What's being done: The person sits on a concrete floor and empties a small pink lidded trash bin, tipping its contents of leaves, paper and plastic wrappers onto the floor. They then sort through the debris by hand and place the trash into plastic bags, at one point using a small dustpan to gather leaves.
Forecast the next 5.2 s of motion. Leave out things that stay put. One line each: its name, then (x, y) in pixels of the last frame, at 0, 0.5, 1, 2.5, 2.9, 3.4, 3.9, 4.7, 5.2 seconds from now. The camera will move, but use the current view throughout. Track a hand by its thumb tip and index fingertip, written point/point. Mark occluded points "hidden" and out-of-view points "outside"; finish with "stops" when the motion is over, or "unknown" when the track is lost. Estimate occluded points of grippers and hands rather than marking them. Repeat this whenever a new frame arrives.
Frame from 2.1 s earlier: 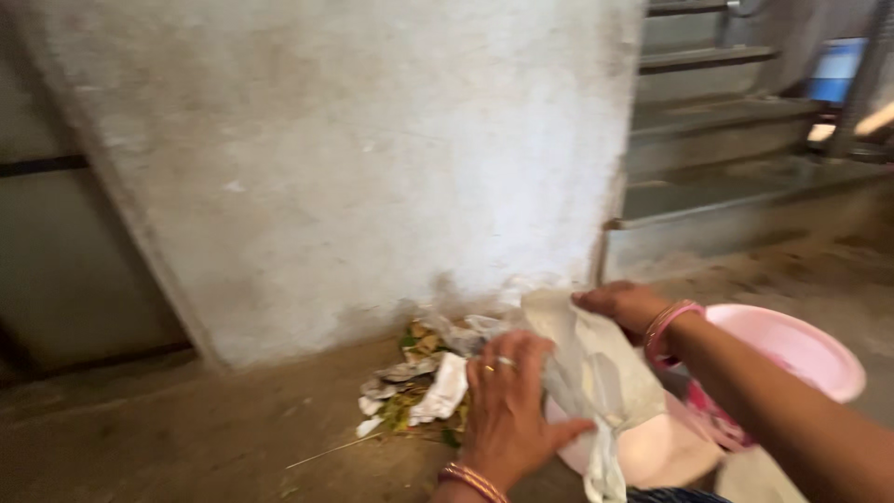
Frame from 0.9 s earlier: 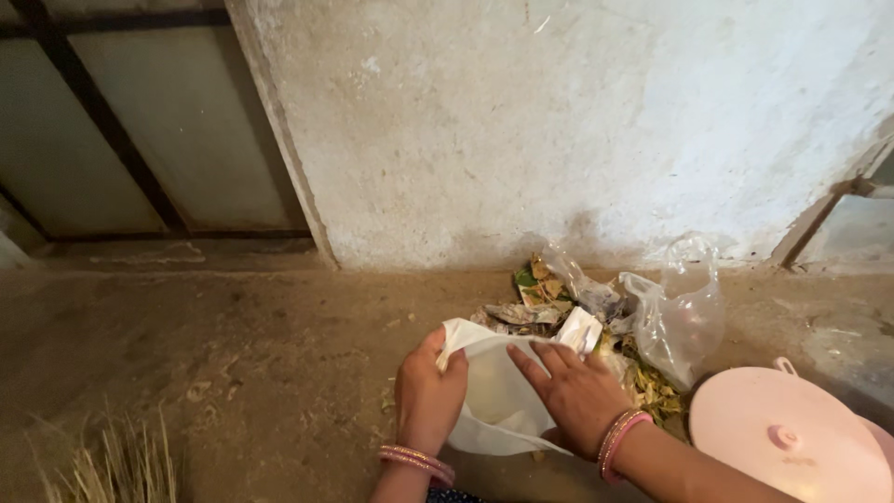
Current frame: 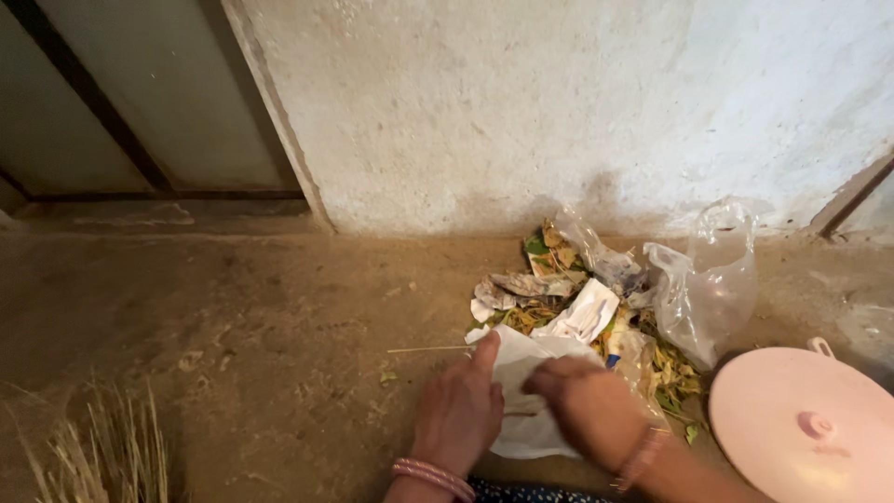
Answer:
white plastic bag: (524, 391) (504, 405) (498, 415) (470, 402) (309, 367) (217, 406) (214, 402) (538, 330) (633, 330)
left hand: (495, 385)/(488, 333) (488, 371)/(470, 328) (479, 407)/(478, 411) (438, 386)/(433, 358) (313, 411)/(317, 376) (338, 457)/(336, 393) (342, 367)/(338, 364) (462, 217)/(468, 213) (524, 276)/(511, 263)
right hand: (553, 400)/(526, 388) (536, 463)/(499, 399) (525, 446)/(506, 442) (510, 448)/(478, 367) (638, 435)/(586, 340) (496, 427)/(463, 347) (505, 418)/(485, 369) (590, 337)/(585, 338) (719, 306)/(720, 291)

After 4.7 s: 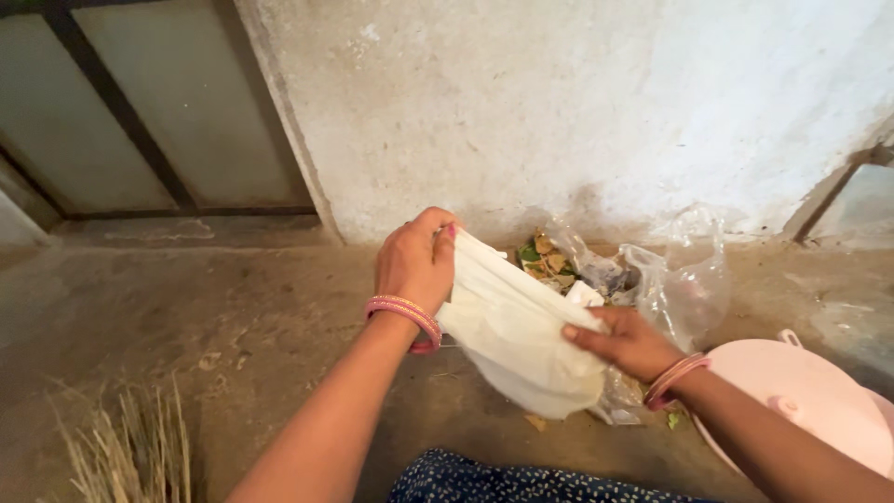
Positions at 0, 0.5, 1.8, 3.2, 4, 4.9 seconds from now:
white plastic bag: (520, 328) (616, 323) (519, 368) (533, 331) (536, 358) (523, 369)
left hand: (448, 228)/(453, 224) (506, 280)/(495, 269) (502, 420)/(504, 412) (395, 337)/(392, 340) (480, 341)/(481, 328) (460, 335)/(475, 332)
right hand: (569, 336)/(566, 337) (681, 303)/(683, 289) (588, 407)/(579, 370) (665, 335)/(669, 334) (607, 363)/(602, 330) (576, 369)/(576, 374)

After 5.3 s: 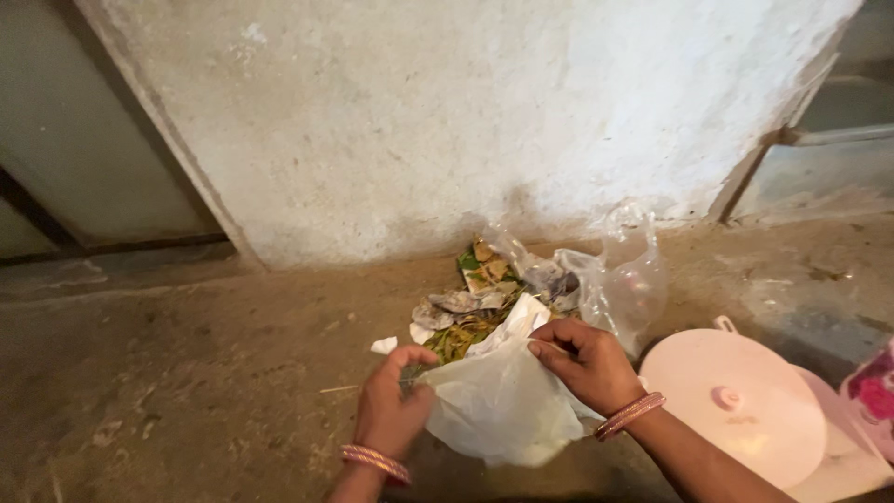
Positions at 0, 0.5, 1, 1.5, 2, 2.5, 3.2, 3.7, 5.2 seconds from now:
white plastic bag: (503, 402) (685, 303) (796, 279) (703, 293) stops
clear plastic bag: (617, 286) (617, 286) (617, 286) (617, 286) (622, 277) (602, 257) (429, 402) (437, 416) (411, 397)
left hand: (423, 386)/(428, 362) (457, 393)/(459, 372) (444, 381)/(442, 368) (438, 380)/(436, 366) (433, 379)/(433, 364) (434, 374)/(431, 358) (351, 360)/(329, 341) (392, 406)/(402, 345) (377, 395)/(373, 335)
right hand: (537, 349)/(539, 345) (770, 260)/(764, 264) (760, 278)/(772, 270) (654, 290)/(671, 272) (567, 352)/(592, 301) (568, 308)/(574, 265) (513, 384)/(494, 365) (498, 368)/(479, 358) (447, 440)/(429, 437)

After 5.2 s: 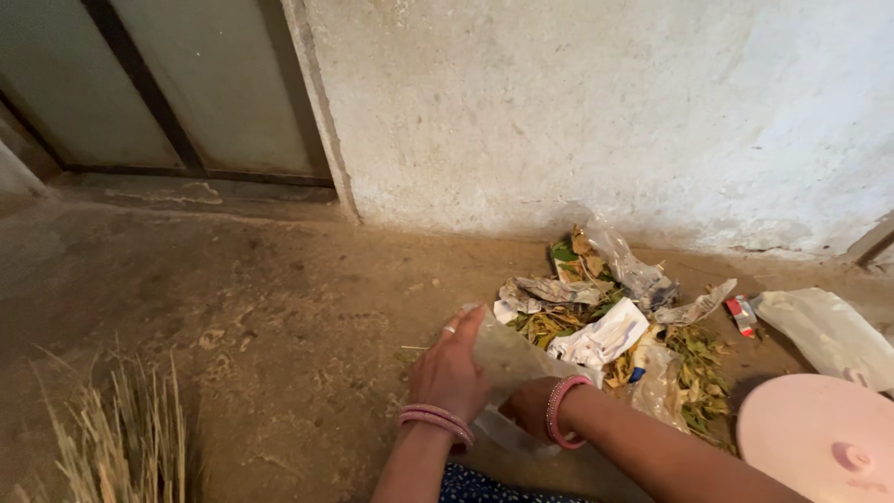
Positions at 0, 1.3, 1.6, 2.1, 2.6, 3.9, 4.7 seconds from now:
clear plastic bag: (514, 374) (514, 384) (502, 360) (524, 358) (532, 363) (512, 390) (531, 364)
left hand: (471, 366)/(475, 306) (484, 350)/(483, 301) (487, 356)/(494, 306) (473, 356)/(471, 316) (471, 352)/(457, 334) (447, 368)/(467, 340) (486, 392)/(484, 320)
right hand: (519, 426)/(499, 419) (582, 387)/(570, 375) (505, 413)/(515, 402) (562, 349)/(578, 361) (639, 330)/(615, 357) (590, 348)/(580, 346) (595, 362)/(595, 336)

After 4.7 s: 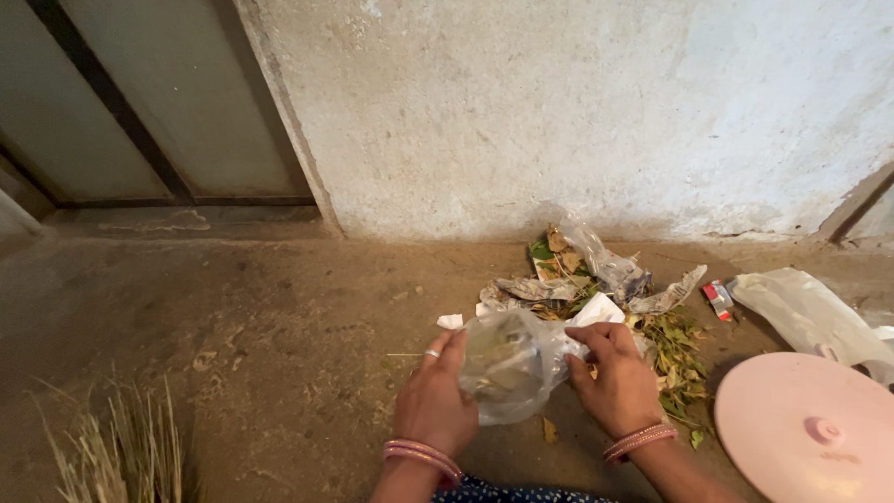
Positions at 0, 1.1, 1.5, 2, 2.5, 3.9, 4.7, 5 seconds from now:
clear plastic bag: (510, 366) (496, 374) (495, 371) (488, 370) (481, 373) (486, 373) (498, 353) (522, 387)
left hand: (464, 395)/(459, 325) (432, 362)/(431, 319) (430, 350)/(409, 333) (455, 362)/(414, 362) (438, 378)/(405, 372) (404, 346)/(422, 347) (438, 340)/(406, 322) (496, 365)/(486, 347)
right hand: (571, 360)/(570, 334) (583, 350)/(566, 349) (586, 342)/(562, 338) (566, 346)/(541, 338) (565, 349)/(540, 337) (586, 352)/(569, 355) (567, 326)/(549, 321) (529, 321)/(517, 327)

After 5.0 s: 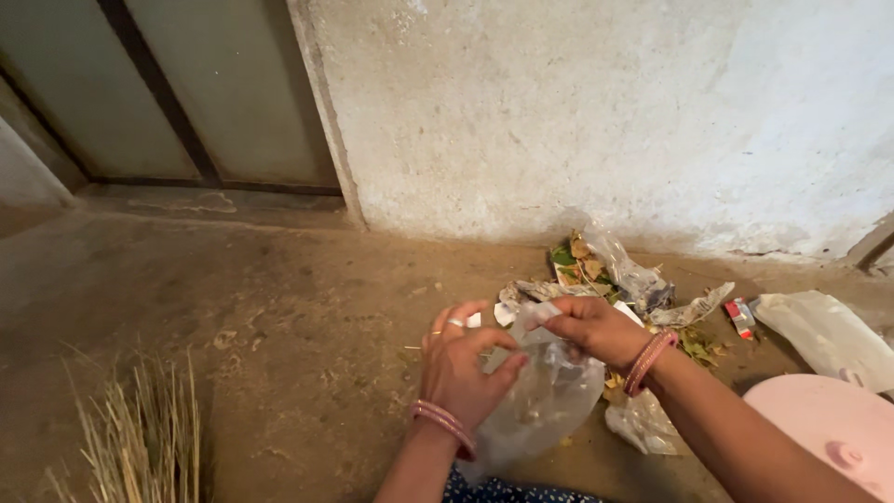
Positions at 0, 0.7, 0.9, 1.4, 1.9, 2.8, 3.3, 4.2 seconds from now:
clear plastic bag: (538, 388) (529, 402) (524, 384) (531, 388) (526, 384) (517, 395) (505, 402) (513, 403)
left hand: (518, 364)/(509, 345) (472, 363)/(485, 304) (468, 362)/(469, 299) (495, 361)/(487, 347) (466, 389)/(489, 360) (476, 388)/(462, 356) (439, 410)/(455, 354) (464, 383)/(465, 334)
right hand: (549, 324)/(536, 330) (574, 404)/(567, 338) (585, 365)/(590, 341) (572, 387)/(549, 364) (562, 375)/(580, 356) (564, 416)/(560, 347) (559, 422)/(544, 350) (631, 364)/(624, 316)

